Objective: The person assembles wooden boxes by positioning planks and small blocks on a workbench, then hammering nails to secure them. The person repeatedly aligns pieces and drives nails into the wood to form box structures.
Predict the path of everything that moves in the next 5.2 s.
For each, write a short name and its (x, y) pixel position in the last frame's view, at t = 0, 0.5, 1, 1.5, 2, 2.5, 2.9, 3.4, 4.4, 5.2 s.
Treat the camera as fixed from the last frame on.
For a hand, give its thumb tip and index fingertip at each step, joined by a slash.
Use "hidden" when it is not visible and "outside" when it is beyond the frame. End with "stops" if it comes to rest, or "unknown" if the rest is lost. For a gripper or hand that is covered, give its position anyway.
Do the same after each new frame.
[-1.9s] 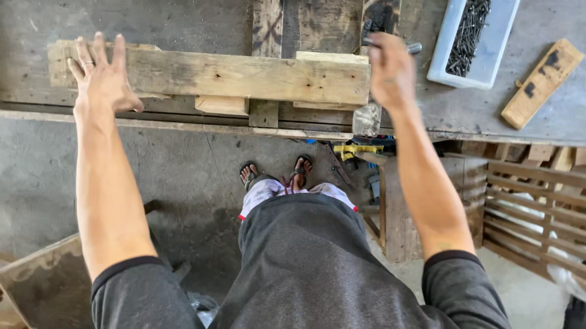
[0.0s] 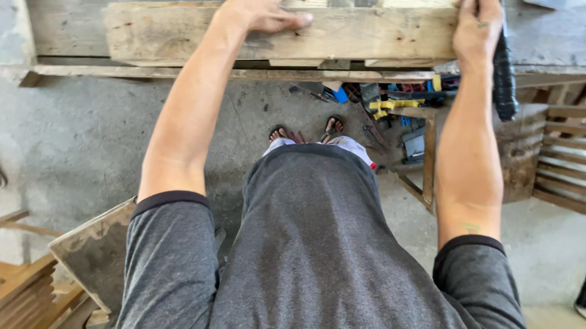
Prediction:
long wooden plank with end blocks: hidden (278, 38) (289, 29) (301, 34) (287, 34) (286, 33) (290, 29) (300, 34) (280, 32) (288, 30)
small pale wooden block: hidden (301, 4) (289, 4) (296, 3) (299, 4) (295, 5) (303, 2) (303, 3) (290, 58) (290, 58)
small bunch of dark nails: hidden hidden hidden (473, 4) (473, 4) (474, 4) (474, 4) (479, 22) (483, 91) (403, 109)

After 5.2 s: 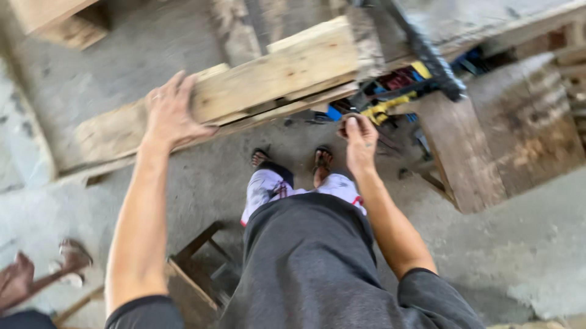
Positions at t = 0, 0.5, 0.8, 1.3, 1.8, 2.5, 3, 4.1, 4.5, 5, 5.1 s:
long wooden plank with end blocks: (218, 94) (207, 99) (196, 106) (196, 106) (196, 106) (203, 99) (202, 101) (199, 103) stops
small bunch of dark nails: (351, 121) (325, 175) (308, 190) (244, 193) (200, 171) hidden hidden (213, 140) (178, 133) (174, 100) (139, 130)
left hand: (213, 132)/(189, 73) (214, 134)/(196, 61) (144, 117)/(115, 79) (227, 190)/(230, 179) (203, 165)/(206, 160) (205, 126)/(206, 111) (207, 127)/(205, 110) (208, 134)/(204, 124) (187, 131)/(186, 124) (177, 90)/(173, 79) (136, 123)/(125, 112)
right hand: (351, 113)/(345, 113) (315, 165)/(313, 164) (297, 185)/(297, 179) (246, 195)/(245, 190) (243, 176)/(242, 158) (286, 104)/(252, 52) (285, 105)/(252, 53) (278, 102)/(253, 43) (364, 104)/(371, 90) (402, 91)/(410, 76) (381, 82)/(392, 63)

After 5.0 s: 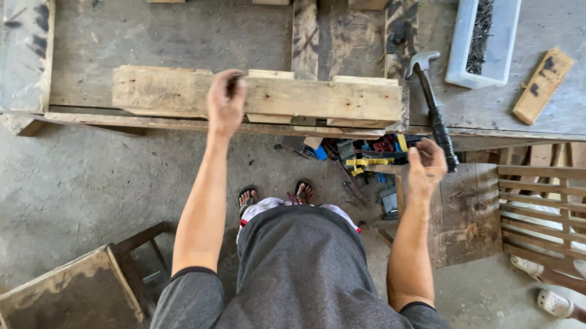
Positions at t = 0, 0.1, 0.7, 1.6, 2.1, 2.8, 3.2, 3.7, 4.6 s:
long wooden plank with end blocks: (258, 96) (258, 96) (260, 70) outside outside outside stops
small pale wooden block: (270, 117) (270, 117) (270, 117) (270, 117) (270, 117) (270, 117) (273, 63) (269, 33) (270, 29)
small bunch of dark nails: (233, 86) (186, 99) (95, 86) (106, 24) (100, 19) hidden hidden hidden hidden
left hand: (242, 79)/(240, 69) (187, 92)/(181, 78) (100, 77)/(83, 64) (107, 16)/outside (103, 17)/outside (224, 41)/(223, 45) (250, 65)/(250, 64) (250, 34)/(246, 31) (258, 44)/(249, 40)
right hand: (411, 152)/(421, 143) (400, 140)/(412, 128) (376, 98)/(395, 81) (389, 19)/(407, 3) (386, 15)/(398, 7) (302, 61)/(308, 55) (287, 75)/(296, 66) (287, 39)/(294, 33) (298, 51)/(310, 42)

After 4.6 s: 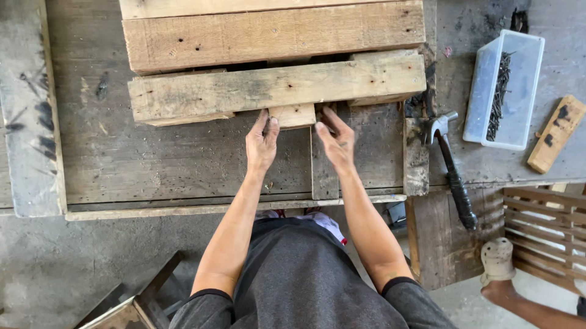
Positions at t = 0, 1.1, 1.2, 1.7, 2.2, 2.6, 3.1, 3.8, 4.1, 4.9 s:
long wooden plank with end blocks: (277, 88) (281, 92) (281, 92) (267, 109) (270, 125) (272, 129) (269, 141) (297, 196) (298, 198) (305, 212)
small pale wooden block: (292, 115) (295, 122) (296, 123) (292, 133) (299, 160) (299, 160) (299, 160) (299, 160) (295, 145) (297, 168)
left hand: (277, 119)/(264, 108) (274, 100)/(265, 96) (282, 105)/(264, 94) (288, 137)/(267, 106) (284, 163)/(272, 121) (275, 169)/(260, 135) (190, 151)/(198, 90) (258, 160)/(240, 121) (299, 132)/(288, 121) (300, 150)/(286, 153)
right hand: (318, 124)/(328, 108) (409, 66)/(435, 63) (403, 69)/(423, 63) (392, 108)/(406, 96) (396, 134)/(405, 121) (370, 151)/(401, 119) (356, 166)/(355, 118) (370, 206)/(366, 162) (369, 204)/(365, 159) (369, 202)/(364, 156)

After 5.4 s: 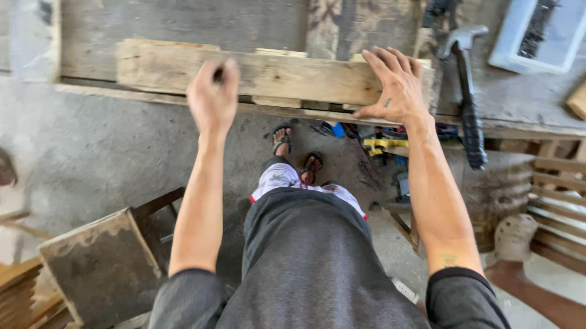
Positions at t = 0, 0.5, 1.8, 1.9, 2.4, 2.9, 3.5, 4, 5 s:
long wooden plank with end blocks: (275, 77) (260, 77) (269, 76) (271, 75) (270, 73) (268, 74) (283, 75) (271, 77) (282, 78)
small pale wooden block: (279, 55) (279, 55) (279, 102) (280, 102) (277, 101) (278, 96) (276, 53) (281, 54) (276, 55)
small bunch of dark nails: (219, 74) (238, 104) (230, 105) (229, 106) hidden hidden hidden hidden hidden
left hand: (234, 61)/(231, 73) (259, 85)/(229, 87) (240, 98)/(237, 93) (238, 98)/(234, 89) (262, 105)/(248, 93) (273, 97)/(266, 91) (276, 96)/(267, 89) (266, 110)/(253, 97) (141, 60)/(131, 62)
right hand: (360, 116)/(374, 51) (400, 92)/(416, 66) (303, 115)/(283, 49) (306, 113)/(282, 51) (297, 115)/(289, 45) (295, 109)/(291, 47) (302, 106)/(298, 52) (302, 107)/(309, 41) (302, 113)/(293, 47)

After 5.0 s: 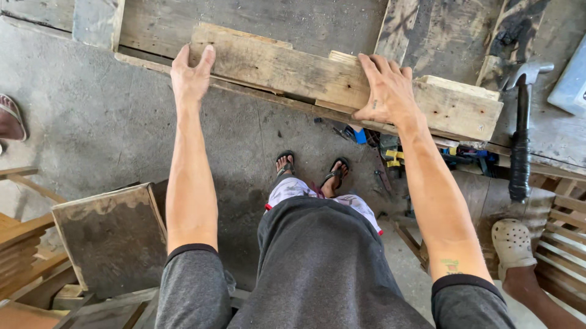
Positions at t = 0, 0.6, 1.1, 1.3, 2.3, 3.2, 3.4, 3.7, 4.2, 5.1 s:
long wooden plank with end blocks: (343, 82) (335, 84) (331, 84) (330, 86) (327, 86) (337, 87) (335, 88) (330, 88) (333, 89) (334, 85)
small bunch of dark nails: hidden hidden hidden hidden hidden hidden hidden hidden (278, 72) (348, 90)
left hand: (214, 44)/(197, 43) (206, 43)/(181, 36) (323, 113)/(328, 56) (322, 114)/(327, 60) (310, 103)/(328, 58) (304, 92)/(328, 60) (316, 106)/(330, 61) (315, 114)/(329, 63) (298, 71)/(302, 67) (355, 89)/(358, 79)
right hand: (357, 120)/(364, 54) (360, 124)/(363, 55) (358, 119)/(364, 56) (359, 118)/(365, 57) (341, 113)/(353, 54) (358, 114)/(350, 53) (353, 130)/(361, 59) (353, 116)/(366, 96) (354, 112)/(363, 97) (354, 110)/(363, 94)

